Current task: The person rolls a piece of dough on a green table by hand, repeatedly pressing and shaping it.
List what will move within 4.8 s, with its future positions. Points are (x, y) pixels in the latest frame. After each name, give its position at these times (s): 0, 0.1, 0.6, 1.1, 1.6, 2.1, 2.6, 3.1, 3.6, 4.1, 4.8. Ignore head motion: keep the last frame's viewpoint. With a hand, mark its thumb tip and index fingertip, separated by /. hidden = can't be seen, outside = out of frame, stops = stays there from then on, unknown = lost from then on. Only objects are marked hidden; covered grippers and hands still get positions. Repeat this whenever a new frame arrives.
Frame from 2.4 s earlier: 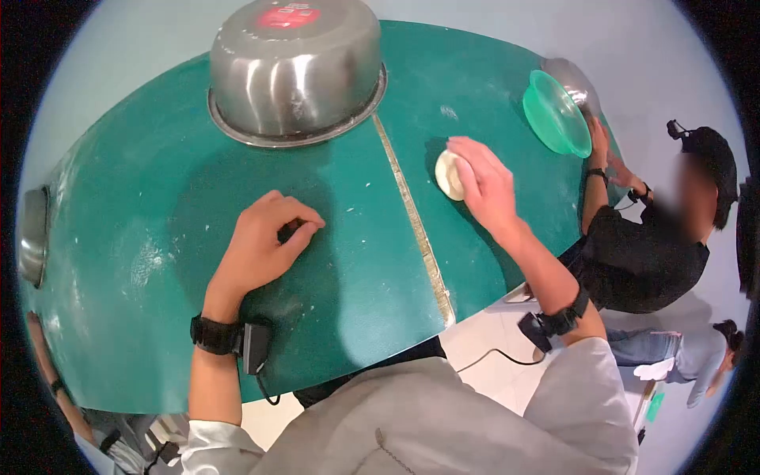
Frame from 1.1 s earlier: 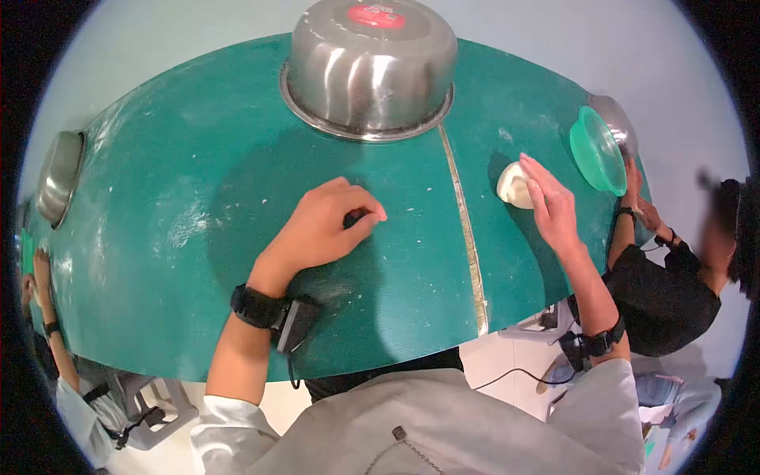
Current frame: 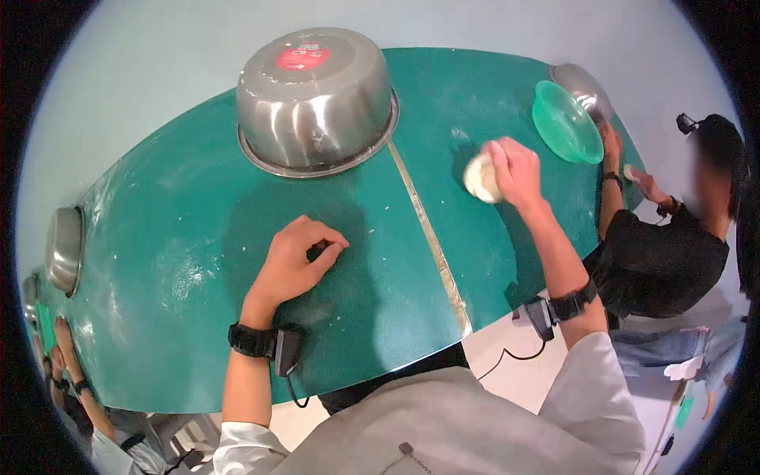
white dough ball: (483, 179) (489, 194) (453, 183) (470, 168) (466, 157) (463, 148) (474, 177) (453, 152) (494, 191) (466, 212) (474, 193)
right hand: (491, 149)/(483, 149) (492, 166)/(487, 163) (430, 147)/(442, 164) (475, 137)/(458, 135) (426, 176)/(426, 172) (462, 101)/(453, 120) (487, 159)/(481, 154) (432, 110)/(437, 119) (497, 145)/(493, 167) (445, 212)/(447, 200) (474, 170)/(462, 155)

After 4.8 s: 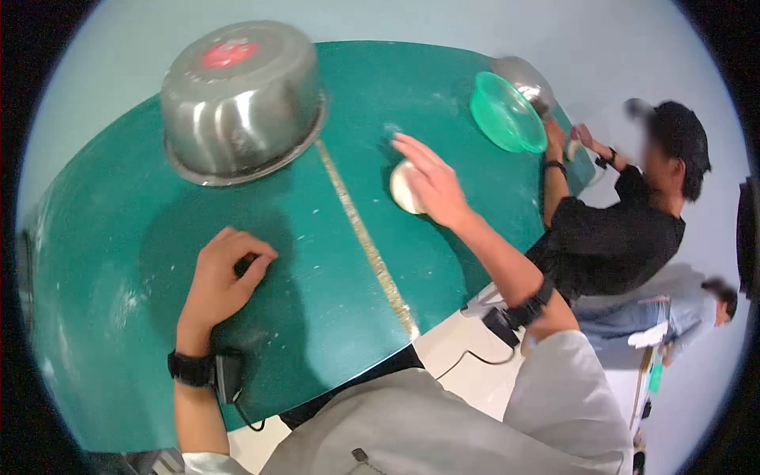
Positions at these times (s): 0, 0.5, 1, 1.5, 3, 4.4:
white dough ball: (410, 188) (401, 187) (393, 186) (382, 205) (397, 174) (381, 153)
right hand: (409, 163)/(396, 149) (359, 205)/(371, 199) (374, 145)/(375, 148) (354, 196)/(370, 189) (384, 132)/(382, 155) (361, 92)/(363, 115)

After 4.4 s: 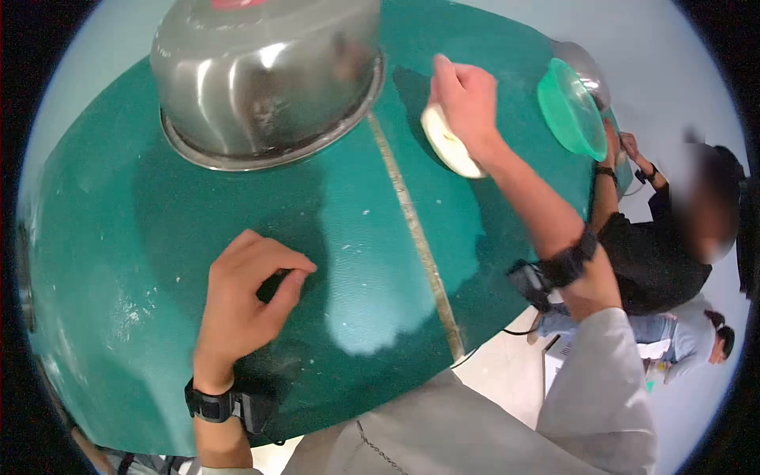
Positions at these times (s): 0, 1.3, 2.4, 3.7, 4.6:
white dough ball: (450, 141) (467, 219) (445, 224) (451, 177) (472, 198)
right hand: (435, 60)/(430, 87) (435, 223)/(436, 212) (421, 209)/(426, 197) (422, 124)/(426, 139) (461, 177)/(456, 167)

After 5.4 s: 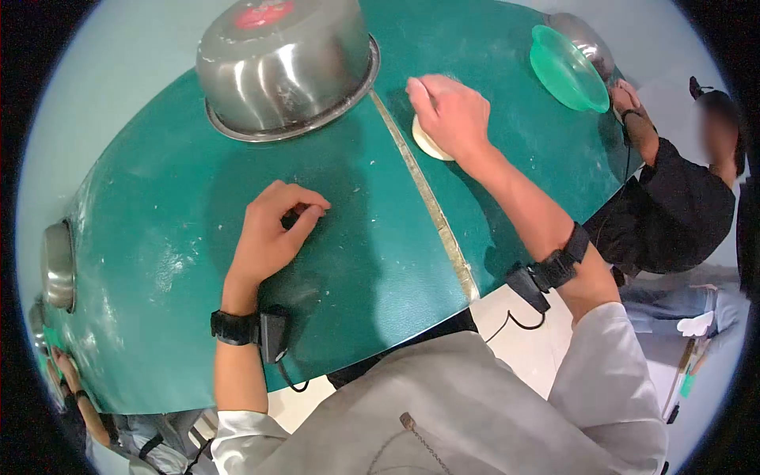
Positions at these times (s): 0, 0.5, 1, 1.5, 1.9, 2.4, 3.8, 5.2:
white dough ball: (432, 138) (419, 136) (439, 115) (448, 143) (432, 117) (446, 110) (469, 136) (463, 131)
right hand: (409, 84)/(415, 92) (387, 134)/(413, 126) (422, 60)/(429, 73) (436, 117)/(449, 121) (399, 73)/(414, 86) (422, 73)/(430, 81) (481, 117)/(476, 104) (451, 94)/(445, 103)

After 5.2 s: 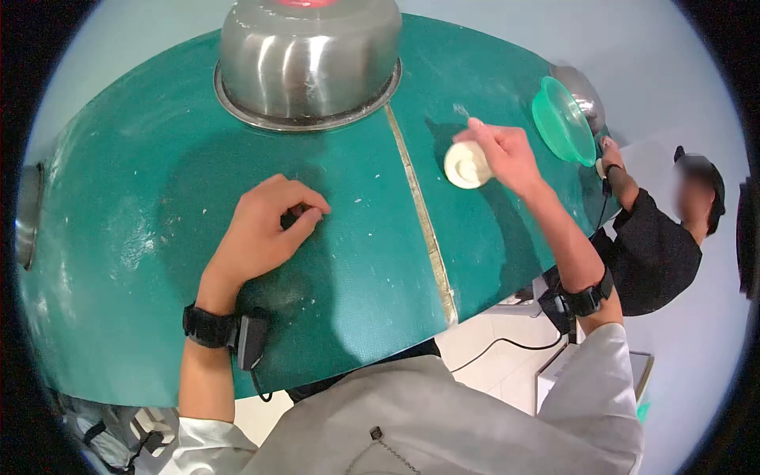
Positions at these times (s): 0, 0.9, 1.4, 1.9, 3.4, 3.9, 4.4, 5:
white dough ball: (468, 164) (456, 148) (460, 138) (465, 129) (462, 199) (473, 177) (462, 189) (473, 164)
right hand: (467, 127)/(455, 133) (453, 106)/(441, 106) (397, 138)/(418, 136) (459, 76)/(455, 84) (439, 173)/(447, 178) (487, 137)/(470, 139) (463, 155)/(454, 157) (479, 119)/(469, 121)

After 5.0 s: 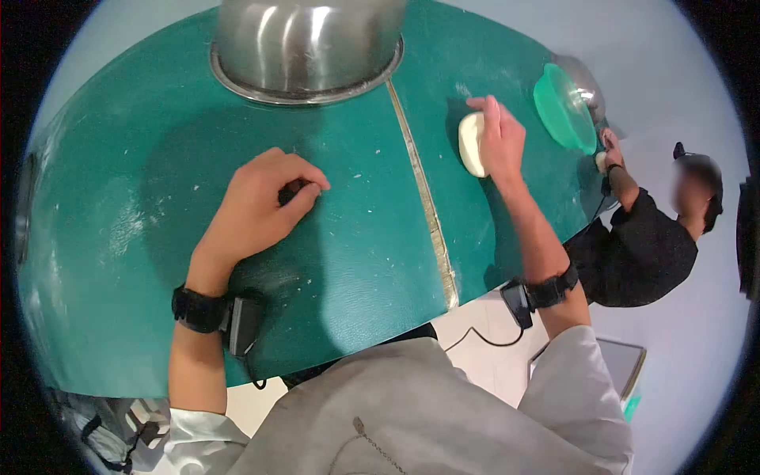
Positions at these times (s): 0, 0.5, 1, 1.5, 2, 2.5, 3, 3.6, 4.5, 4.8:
white dough ball: (475, 144) (464, 161) (476, 127) (494, 153) (480, 116) (493, 143) (462, 121) (495, 127) (488, 111) (506, 138)
right hand: (483, 98)/(472, 101) (464, 134)/(460, 127) (482, 83)/(477, 83) (490, 126)/(492, 123) (487, 67)/(477, 81) (510, 116)/(501, 117) (445, 70)/(451, 92) (516, 105)/(495, 103) (495, 82)/(488, 85) (512, 113)/(515, 110)

